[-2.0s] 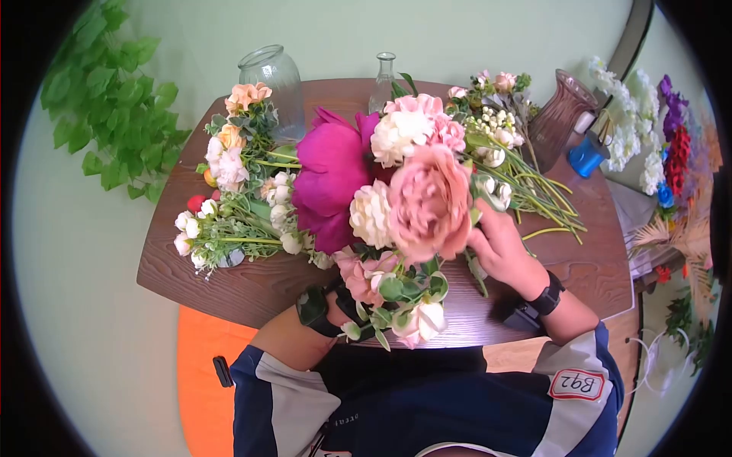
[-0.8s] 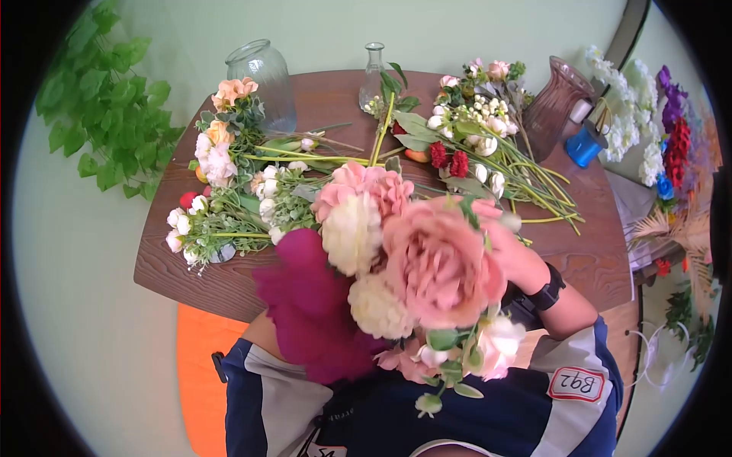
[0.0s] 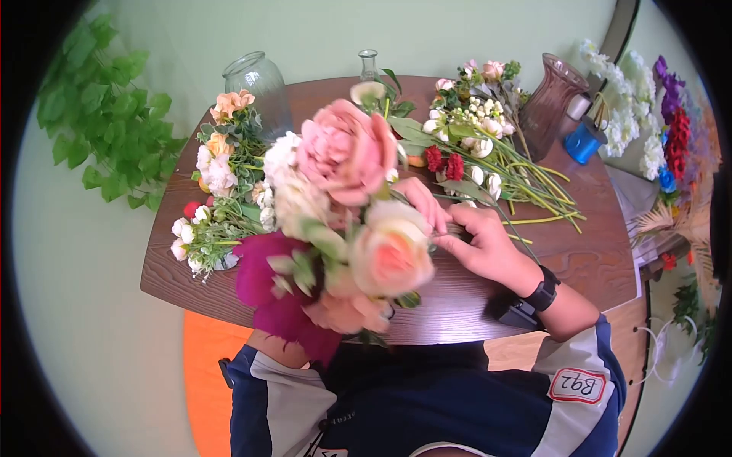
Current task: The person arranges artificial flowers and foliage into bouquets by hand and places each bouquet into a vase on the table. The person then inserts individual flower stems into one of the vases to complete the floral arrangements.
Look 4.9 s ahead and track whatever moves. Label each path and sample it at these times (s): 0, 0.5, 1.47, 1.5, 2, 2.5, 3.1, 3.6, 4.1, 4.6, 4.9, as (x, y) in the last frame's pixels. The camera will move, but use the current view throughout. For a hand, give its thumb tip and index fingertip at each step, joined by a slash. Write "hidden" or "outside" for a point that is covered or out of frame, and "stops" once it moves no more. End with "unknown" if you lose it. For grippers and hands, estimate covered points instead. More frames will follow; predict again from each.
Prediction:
pink and white rose bouquet: (349, 217) (338, 194) (343, 172) (343, 172) (399, 146) (366, 158) (345, 175) (349, 186) (360, 177) (466, 105) (407, 163)
large magenta peony: (280, 291) (269, 277) (268, 271) (268, 271) (297, 200) (280, 150) (260, 150) (261, 159) (256, 156) (316, 92) (260, 237)
left hand: (351, 258)/(349, 256) (402, 203)/(396, 208) (387, 202)/(418, 182) (391, 204)/(422, 181) (378, 214)/(370, 179) (339, 213)/(347, 189) (309, 206)/(337, 200) (308, 216)/(334, 204) (318, 215)/(336, 193) (351, 186)/(364, 153) (397, 168)/(407, 139)
right hand: (436, 239)/(439, 225) (433, 239)/(445, 237) (436, 231)/(447, 234) (436, 231)/(446, 235) (457, 207)/(455, 227) (456, 206)/(450, 204) (461, 206)/(455, 192) (463, 203)/(458, 189) (462, 203)/(455, 190) (477, 187)/(465, 189) (458, 210)/(446, 214)

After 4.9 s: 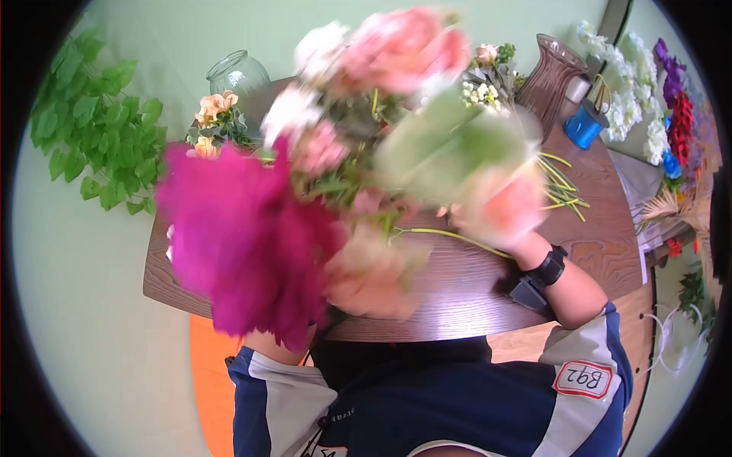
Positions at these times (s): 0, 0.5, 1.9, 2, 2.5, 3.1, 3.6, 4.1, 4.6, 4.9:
pink and white rose bouquet: (395, 154) (387, 121) (317, 169) (323, 169) (343, 175) (339, 182) (315, 173) (275, 140) (295, 126) (295, 125)
large magenta peony: (246, 240) (253, 181) (232, 253) (223, 256) (226, 230) (231, 210) (229, 199) (193, 136) (233, 103) (235, 97)
cream flower sprig with yellow-green stem: (383, 252) (383, 252) (383, 252) (383, 252) (383, 252) (383, 252) (383, 252) (383, 252) (392, 221) (389, 221)
left hand: (382, 161)/(394, 129) (407, 202)/(406, 166) (420, 202)/(393, 194) (420, 207)/(396, 193) (419, 226)/(404, 201) (420, 215)/(395, 211) (393, 157)/(386, 206) (340, 131)/(340, 184) (358, 139)/(348, 179) (355, 138)/(345, 174)
right hand: (452, 201)/(440, 206) (445, 213)/(444, 233) (433, 227)/(447, 227) (434, 226)/(447, 229) (434, 226)/(436, 239) (433, 228)/(435, 243) (427, 231)/(432, 238) (437, 241)/(441, 193) (465, 205)/(474, 201) (454, 223)/(472, 214)

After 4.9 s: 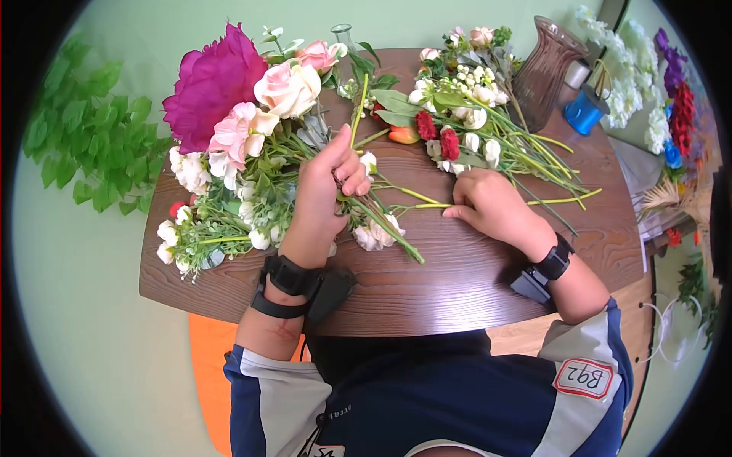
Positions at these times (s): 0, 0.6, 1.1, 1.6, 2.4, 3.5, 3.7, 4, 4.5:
pink and white rose bouquet: (278, 114) (258, 118) (301, 115) (330, 126) (349, 112) (381, 122) (403, 142) (352, 141) (310, 142)
large magenta peony: (214, 89) (196, 105) (240, 90) (259, 115) (297, 65) (278, 105) (288, 124) (263, 133) (235, 154)
cream flower sprig with yellow-green stem: (380, 213) (398, 161) (416, 120) (324, 211) (339, 162) (347, 205) (432, 114) (385, 132) (312, 163)
left hand: (342, 125)/(332, 164) (331, 120)/(323, 162) (344, 134)/(361, 174) (392, 158)/(408, 194) (416, 170)/(408, 163) (395, 165)/(400, 146) (402, 160)/(403, 139) (404, 160)/(398, 136) (373, 149)/(370, 151)
right hand: (450, 212)/(469, 202) (484, 159)/(476, 148) (486, 183)/(477, 148) (440, 207)/(419, 177) (430, 214)/(413, 179) (439, 207)/(429, 182) (448, 196)/(440, 165) (438, 207)/(424, 169) (418, 228)/(404, 189)

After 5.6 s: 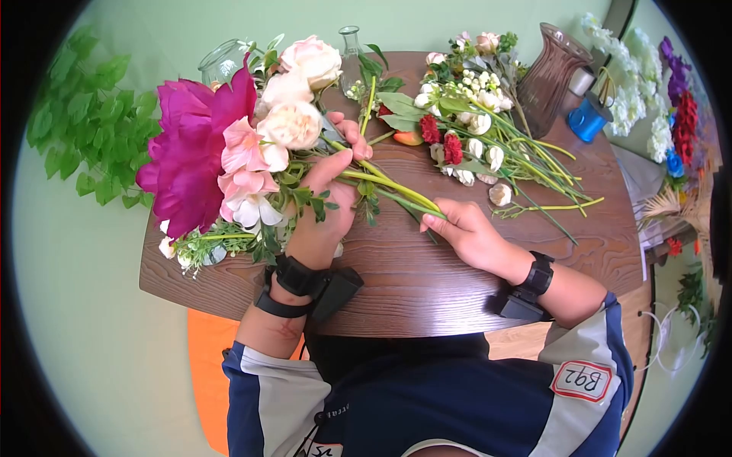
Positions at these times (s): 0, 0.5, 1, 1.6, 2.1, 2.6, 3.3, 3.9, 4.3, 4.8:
pink and white rose bouquet: (272, 131) (277, 130) (296, 117) (348, 160) (379, 150) (380, 147) (231, 122) (322, 88) (385, 74) (452, 67)
large magenta peony: (192, 151) (197, 140) (229, 108) (256, 156) (285, 155) (282, 140) (133, 138) (326, 70) (462, 103) (581, 31)
cream flower sprig with yellow-green stem: (292, 120) (299, 104) (302, 178) (388, 144) (398, 136) (406, 138) (253, 133) (359, 143) (430, 157) (499, 175)
left hand: (346, 154)/(345, 117) (347, 158)/(345, 117) (345, 138)/(343, 140) (398, 160)/(396, 151) (361, 211)/(362, 206) (375, 189)/(377, 185) (281, 131)/(286, 112) (389, 218)/(379, 169) (497, 219)/(487, 174) (458, 235)/(449, 166)
right hand: (427, 219)/(428, 226) (427, 219)/(426, 227) (426, 213)/(424, 205) (428, 215)/(433, 201) (428, 215)/(440, 207) (431, 215)/(439, 206) (413, 249)/(408, 210) (422, 242)/(432, 169) (437, 222)/(436, 200) (450, 184)/(451, 190)

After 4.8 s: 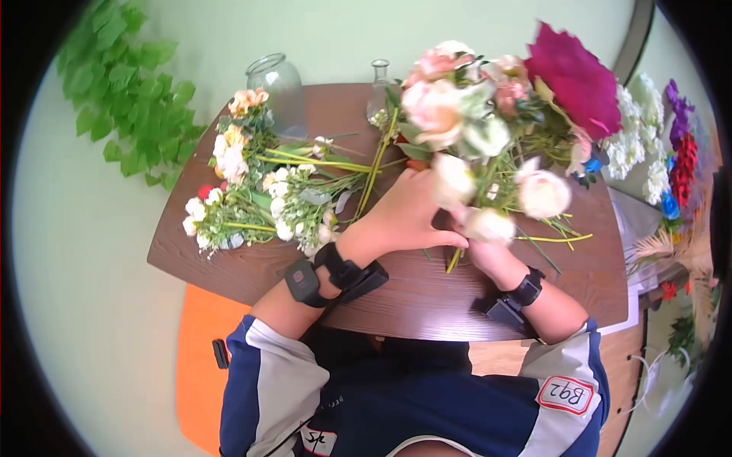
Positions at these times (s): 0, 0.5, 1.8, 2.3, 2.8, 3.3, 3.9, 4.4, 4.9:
pink and white rose bouquet: (469, 109) (392, 156) (364, 111) (364, 93) (424, 103) (420, 101) (374, 97) (334, 100) (336, 103)
large magenta peony: (575, 82) (445, 73) (277, 72) (433, 61) (510, 96) (501, 90) (503, 69) (485, 84) (409, 56)
cream flower sprig with yellow-green stem: (498, 200) (511, 257) hidden (405, 95) (506, 157) (499, 149) (473, 157) (394, 200) (289, 160)
small red flower with leafy stem: (461, 175) (461, 175) (461, 175) (463, 166) (458, 173) (453, 180) (622, 222) (562, 202) (564, 257)
orange tulip: (424, 163) (424, 163) (424, 163) (428, 162) (441, 163) (437, 192) (442, 198) stops
left hand: (459, 247)/(458, 189) (455, 240)/(450, 188) (388, 149)/(385, 155) (386, 155)/(369, 150) (409, 170)/(391, 158) (407, 168)/(390, 157) (403, 163)/(387, 152) (380, 164)/(373, 151) (382, 153)/(366, 137)
right hand: (456, 205)/(457, 210) (434, 230)/(429, 211) (465, 192)/(477, 163) (472, 184)/(481, 152) (460, 192)/(472, 162) (481, 189)/(478, 169) (598, 195)/(551, 160) (435, 217)/(433, 229) (461, 202)/(456, 203)

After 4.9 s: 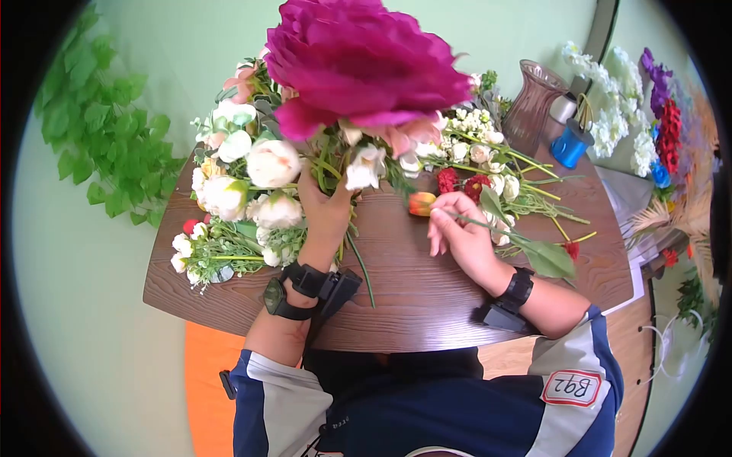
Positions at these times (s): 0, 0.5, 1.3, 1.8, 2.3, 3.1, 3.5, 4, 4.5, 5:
pink and white rose bouquet: (297, 126) (305, 113) (315, 114) (316, 130) (328, 104) (336, 95) (342, 129) stops
large magenta peony: (366, 66) (328, 41) (299, 49) (373, 59) (380, 52) (405, 89) (407, 114) (424, 62) (433, 71) (428, 94)
cream flower sprig with yellow-green stem: (261, 189) (286, 135) (266, 146) (278, 201) (346, 95) (443, 153) stops
small red flower with leafy stem: (551, 254) (506, 108) (462, 110) (448, 116) (432, 122) stops
flower sprig with light green stem: hidden hidden hidden (499, 138) (468, 146) (513, 55) (563, 57) (504, 63) hidden hidden
left hand: (350, 172)/(332, 156) (354, 159)/(346, 156) (351, 160)/(349, 159) (368, 180)/(354, 162) (364, 160)/(350, 154) (342, 156)/(321, 148) (369, 183)/(351, 169) (341, 157)/(345, 158) (351, 162)/(357, 164) (369, 173)/(366, 165)
right hand: (438, 210)/(433, 211) (449, 207)/(435, 228) (437, 198)/(433, 204) (513, 144)/(515, 141) (490, 154)/(506, 167) (542, 116)/(541, 105) (561, 125)/(555, 92) (525, 136)/(515, 121) (482, 150)/(471, 134) (471, 143)/(473, 116)

